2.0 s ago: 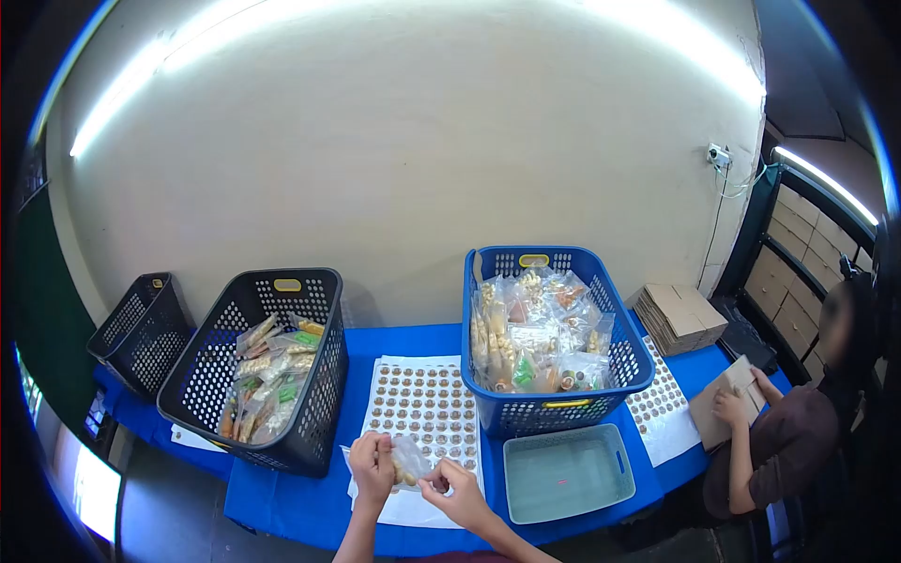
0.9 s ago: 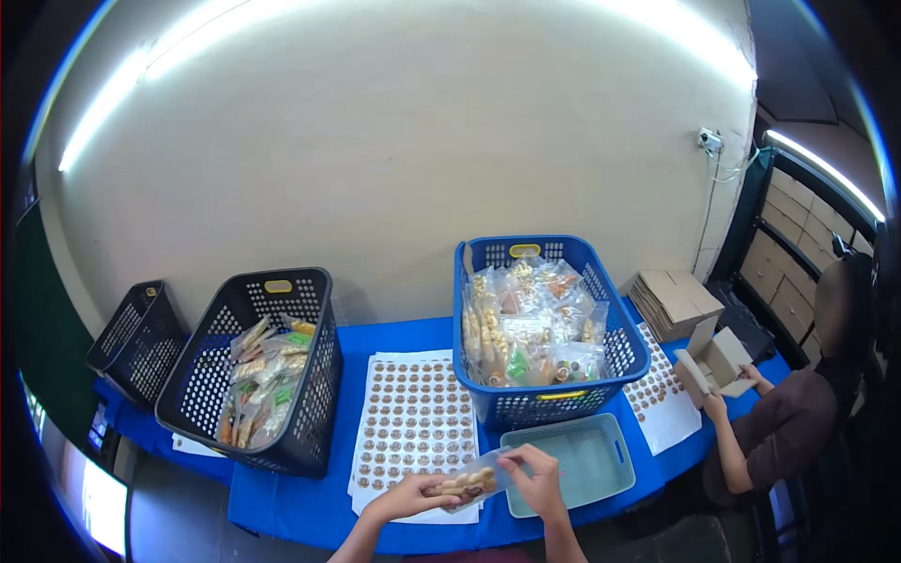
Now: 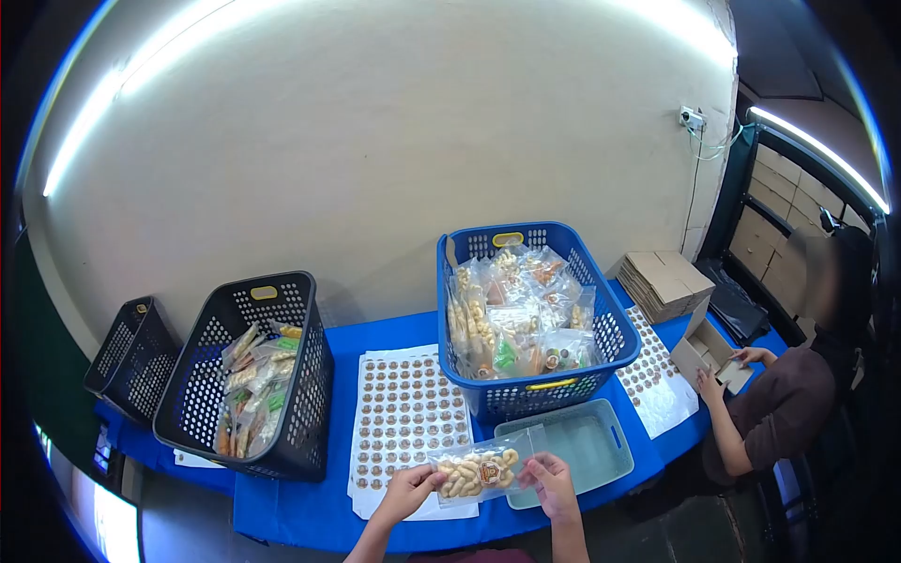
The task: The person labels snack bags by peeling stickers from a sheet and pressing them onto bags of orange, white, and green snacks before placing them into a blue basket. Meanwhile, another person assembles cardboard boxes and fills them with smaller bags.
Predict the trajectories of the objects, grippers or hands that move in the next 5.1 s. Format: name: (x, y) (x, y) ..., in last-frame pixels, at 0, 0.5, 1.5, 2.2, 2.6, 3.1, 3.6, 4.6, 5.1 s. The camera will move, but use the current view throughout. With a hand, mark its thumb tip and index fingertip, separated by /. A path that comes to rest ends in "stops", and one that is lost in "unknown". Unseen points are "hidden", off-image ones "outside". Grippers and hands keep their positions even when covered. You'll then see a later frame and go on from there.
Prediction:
clear bag of beige snacks: (479, 472) (506, 471) (531, 327) hidden hidden hidden hidden hidden hidden
clear bag of multicolored candies: hidden hidden hidden hidden hidden hidden hidden (319, 431) (321, 460)
left hand: (443, 474)/(442, 480) (469, 472)/(476, 473) (493, 358)/(454, 325) (254, 435)/(233, 416) (205, 368)/(204, 360) (264, 405)/(267, 398) (272, 415)/(271, 402) (264, 438)/(264, 406) (307, 476)/(316, 458)
right hand: (531, 464)/(526, 463) (555, 469)/(544, 469) (632, 481)/(618, 497) (549, 429)/(542, 446) (483, 417)/(476, 434) (441, 433)/(435, 449) (411, 441)/(404, 455) (314, 465)/(341, 445) (325, 499)/(323, 489)

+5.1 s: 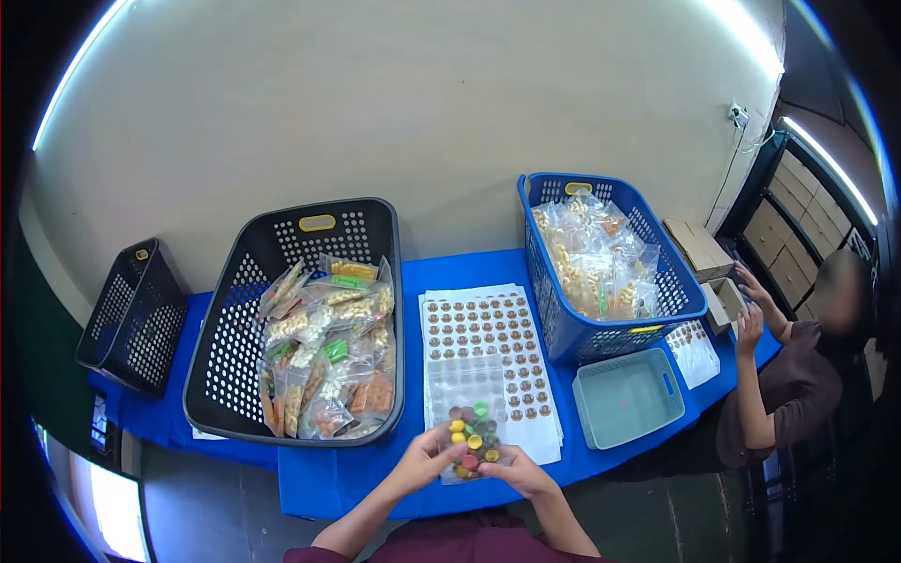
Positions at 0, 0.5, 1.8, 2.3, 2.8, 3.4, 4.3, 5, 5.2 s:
clear bag of multicolored candies: (470, 422) (317, 370) (492, 374) (566, 393) (563, 393) (549, 385) (560, 379) (583, 393) (577, 392)
round brown sticker: (473, 436) (473, 436) (549, 383) (569, 400) (566, 399) (551, 392) (560, 383) (571, 397) (575, 401)
left hand: (461, 446)/(460, 421) (306, 391)/(309, 373) (504, 396)/(492, 370) (559, 400)/(560, 393) (563, 407)/(556, 392) (547, 402)/(537, 385) (558, 384)/(555, 374) (586, 412)/(580, 390) (584, 411)/(571, 387)
right hand: (482, 467)/(468, 456) (472, 448)/(482, 432) (562, 378)/(555, 375) (583, 401)/(591, 384) (582, 396)/(600, 375) (564, 388)/(584, 370) (569, 377)/(570, 378) (593, 396)/(593, 384) (586, 395)/(589, 388)

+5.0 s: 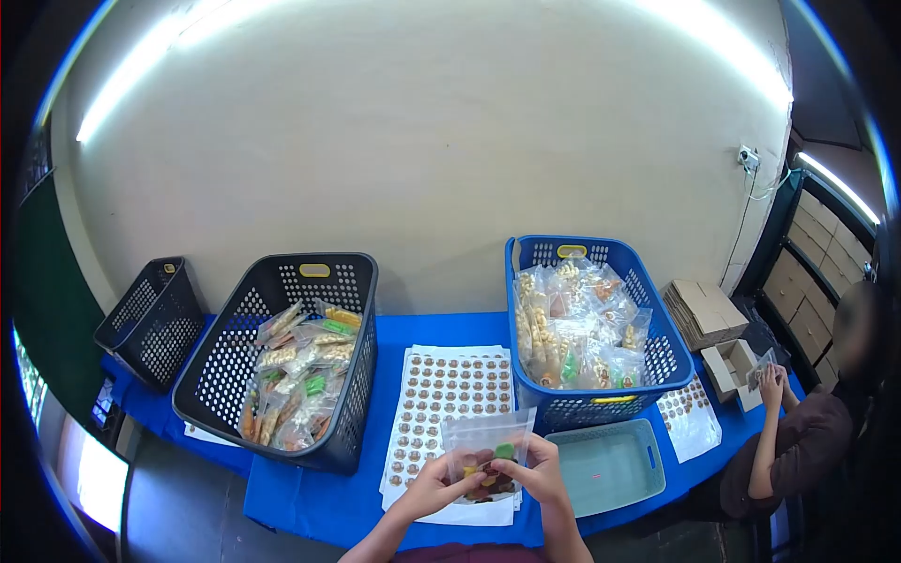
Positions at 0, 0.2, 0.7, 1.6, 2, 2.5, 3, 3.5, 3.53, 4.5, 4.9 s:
clear bag of multicolored candies: (486, 456) (482, 455) (484, 454) (510, 469) (521, 472) (546, 459) (568, 457) (555, 464) (552, 463) (494, 478) (471, 472)
round brown sticker: (481, 459) (480, 463) (481, 461) (511, 476) (526, 474) (543, 471) (564, 466) (551, 473) (549, 473) (491, 486) (469, 481)
left hand: (482, 475)/(486, 453) (485, 474)/(482, 449) (485, 472)/(483, 451) (510, 479)/(508, 467) (517, 475)/(517, 471) (540, 462)/(540, 460) (559, 452)/(562, 451) (546, 463)/(548, 461) (543, 465)/(545, 462) (487, 482)/(492, 475) (455, 467)/(465, 463)
right hand: (496, 462)/(500, 450) (489, 459)/(495, 453) (492, 455)/(492, 450) (524, 461)/(519, 465) (529, 477)/(527, 476) (552, 478)/(554, 461) (568, 474)/(577, 454) (552, 483)/(561, 466) (551, 482)/(559, 466) (506, 476)/(506, 481) (463, 489)/(476, 475)

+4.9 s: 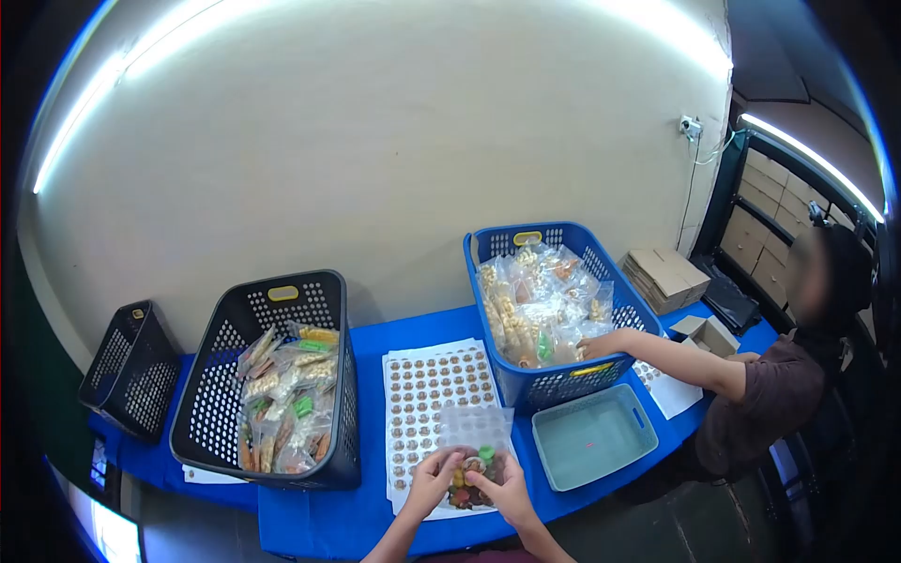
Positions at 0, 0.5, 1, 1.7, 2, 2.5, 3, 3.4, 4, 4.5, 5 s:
clear bag of multicolored candies: (474, 457) (426, 475) (423, 515) (451, 489) (449, 502) (468, 515) (418, 501) (411, 479) (587, 469) (485, 418) (504, 347)
left hand: (458, 455)/(467, 450) (384, 454)/(396, 460) (413, 501)/(414, 498) (424, 467)/(425, 466) (427, 474)/(432, 482) (421, 513)/(429, 496) (396, 482)/(397, 488) (399, 440)/(400, 459) (442, 472)/(484, 496) (504, 443)/(506, 441) (555, 358)/(556, 363)
right hand: (471, 474)/(480, 459) (446, 483)/(453, 465) (420, 506)/(430, 508) (452, 522)/(461, 526) (463, 529)/(471, 522) (461, 521)/(468, 523) (408, 526)/(422, 533) (471, 524)/(470, 523) (555, 506)/(544, 515) (600, 471)/(586, 438) (726, 426)/(703, 409)

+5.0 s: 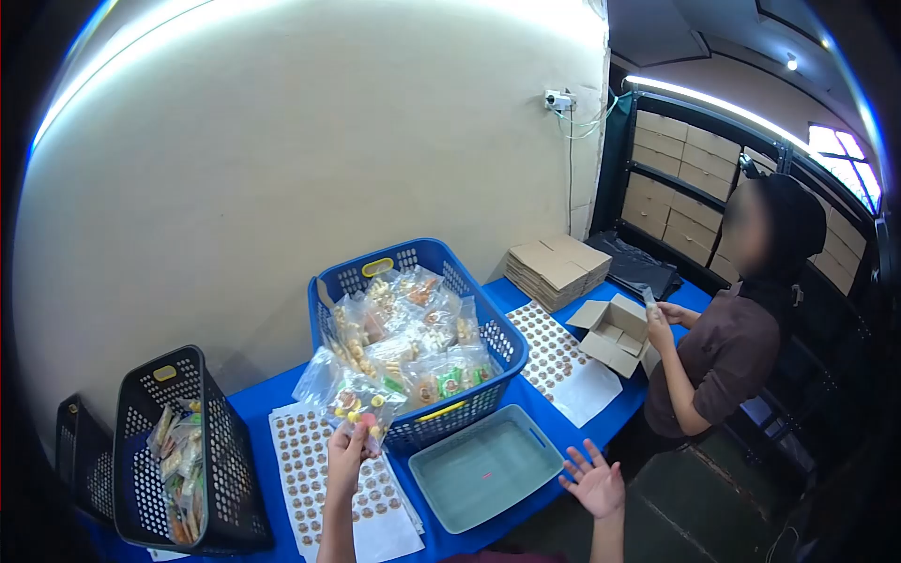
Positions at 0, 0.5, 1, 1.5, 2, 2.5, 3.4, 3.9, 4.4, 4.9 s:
clear bag of multicolored candies: (349, 398) (450, 373) stops
clear bag of white oblong snacks: hidden hidden hidden hidden hidden hidden (290, 513) (169, 501) (149, 488) (154, 488)
left hand: (358, 423)/(368, 425) (413, 410)/(381, 386) (254, 512)/(257, 507) (153, 544)/(156, 540) (159, 443)/(159, 439) (200, 487)/(194, 477) (271, 547)/(264, 522) (175, 515)/(177, 508) (156, 501)/(155, 492) (160, 500)/(156, 491)
right hand: (621, 462)/(588, 441) (616, 456)/(588, 439) (541, 453)/(490, 432) (352, 499)/(331, 499) (380, 518)/(364, 510) (409, 532)/(394, 522) (295, 545)/(294, 534) (277, 540)/(276, 535) (319, 552)/(319, 529) (316, 551)/(316, 533)

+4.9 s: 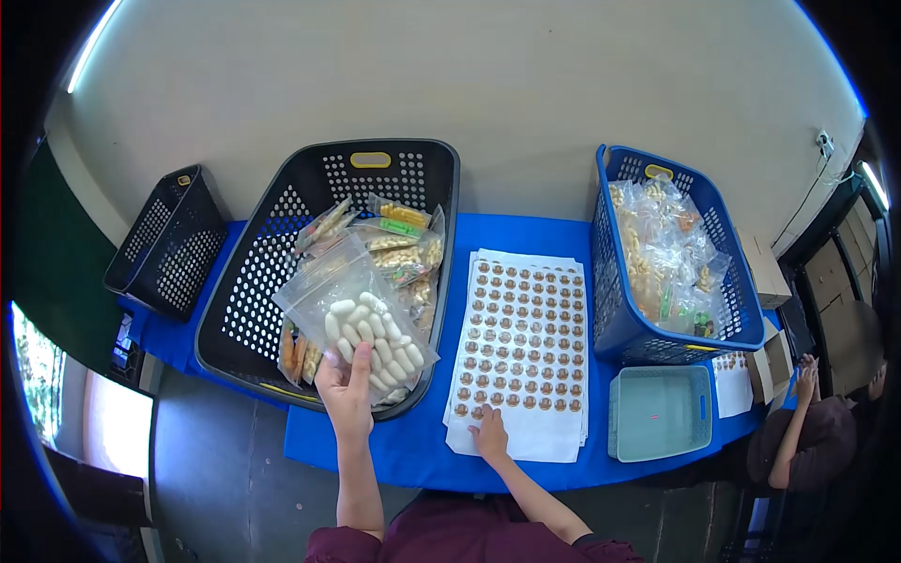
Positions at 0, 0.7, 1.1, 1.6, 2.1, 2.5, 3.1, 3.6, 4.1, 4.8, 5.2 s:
clear bag of white oblong snacks: (358, 322) (362, 326) (364, 331) (377, 332) (538, 419) (554, 420) (557, 413) (554, 410) (554, 417) (566, 427) (572, 430)
round brown sticker: (477, 412) (477, 412) (477, 430) (548, 420) (582, 412) (593, 428) (546, 405) (543, 406) (540, 411) (550, 417) hidden
left hand: (363, 347)/(356, 328) (368, 351)/(359, 332) (371, 351)/(363, 331) (380, 356)/(378, 336) (528, 435)/(530, 418) (542, 429)/(543, 423) (541, 422)/(545, 416) (544, 433)/(540, 416) (544, 433)/(540, 424) (552, 454)/(542, 441) (562, 439)/(564, 429)
right hand: (471, 428)/(485, 408) (473, 426)/(489, 405) (478, 440)/(480, 429) (563, 424)/(562, 426) (610, 432)/(616, 423) (621, 449)/(627, 438) (572, 434)/(588, 417) (564, 433)/(578, 421) (554, 440)/(574, 429) (568, 430)/(567, 418) (576, 440)/(575, 426)

